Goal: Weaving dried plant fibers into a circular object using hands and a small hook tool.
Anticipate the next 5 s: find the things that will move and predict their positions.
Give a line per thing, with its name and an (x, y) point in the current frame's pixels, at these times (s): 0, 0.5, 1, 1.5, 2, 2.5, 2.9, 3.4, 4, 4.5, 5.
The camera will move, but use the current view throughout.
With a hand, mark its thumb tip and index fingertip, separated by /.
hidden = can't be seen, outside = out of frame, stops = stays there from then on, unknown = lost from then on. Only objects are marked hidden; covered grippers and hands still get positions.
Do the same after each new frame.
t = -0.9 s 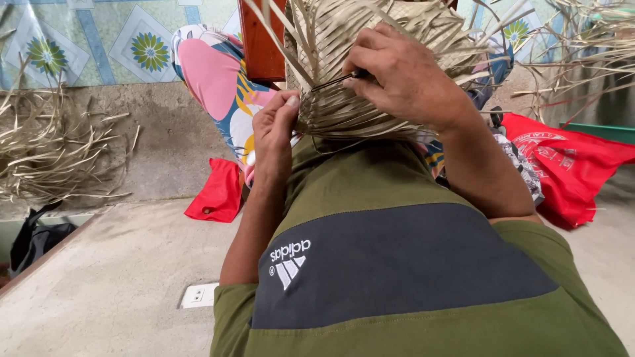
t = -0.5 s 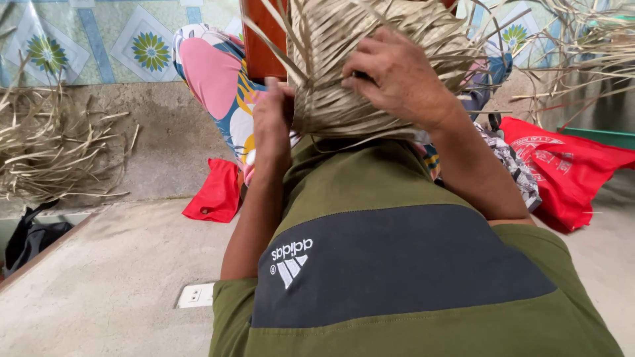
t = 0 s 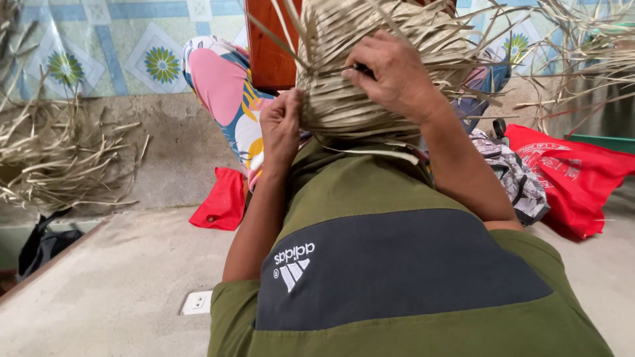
woven straw basket: (379, 67) (377, 63) (357, 38) (349, 59) (331, 74) (322, 71) (315, 73) (354, 73) (360, 70) stops
small dark hook tool: (347, 67) (337, 98) (413, 68) (435, 42) (326, 102) (302, 77) (295, 81) (315, 88) (305, 95) (297, 95) (297, 96)
left hand: (296, 93)/(310, 104) (319, 47)/(315, 47) outside (252, 69)/(261, 69) (249, 74)/(254, 92) (256, 114)/(258, 94) (243, 112)/(250, 90) (281, 105)/(293, 95) (276, 93)/(280, 86) (158, 77)/(172, 73) (231, 147)/(249, 143)
right hand: (344, 69)/(354, 70) (334, 98)/(339, 94) (395, 51)/(404, 49) (414, 29)/(422, 7) (341, 99)/(330, 91) (302, 81)/(294, 78) (297, 80)/(290, 81) (327, 84)/(318, 82) (313, 91)/(314, 89) stops

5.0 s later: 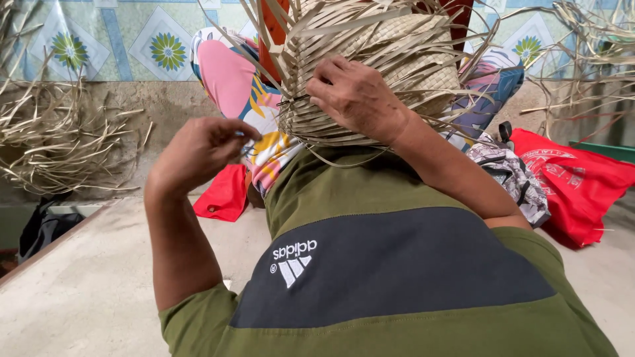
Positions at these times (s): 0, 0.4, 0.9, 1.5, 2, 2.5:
small dark hook tool: (305, 97) (306, 97) (305, 96) (304, 97) (305, 97) (318, 89)
left hand: (238, 147)/(255, 143) (265, 123)/(274, 116) (270, 114)/(271, 109) (275, 115)/(273, 106) (274, 113)/(274, 107) (284, 105)/(288, 106)
right hand: (317, 91)/(320, 90) (317, 92)/(320, 89) (319, 92)/(320, 90) (316, 94)/(315, 90) (314, 94)/(316, 90) (318, 95)/(308, 97)

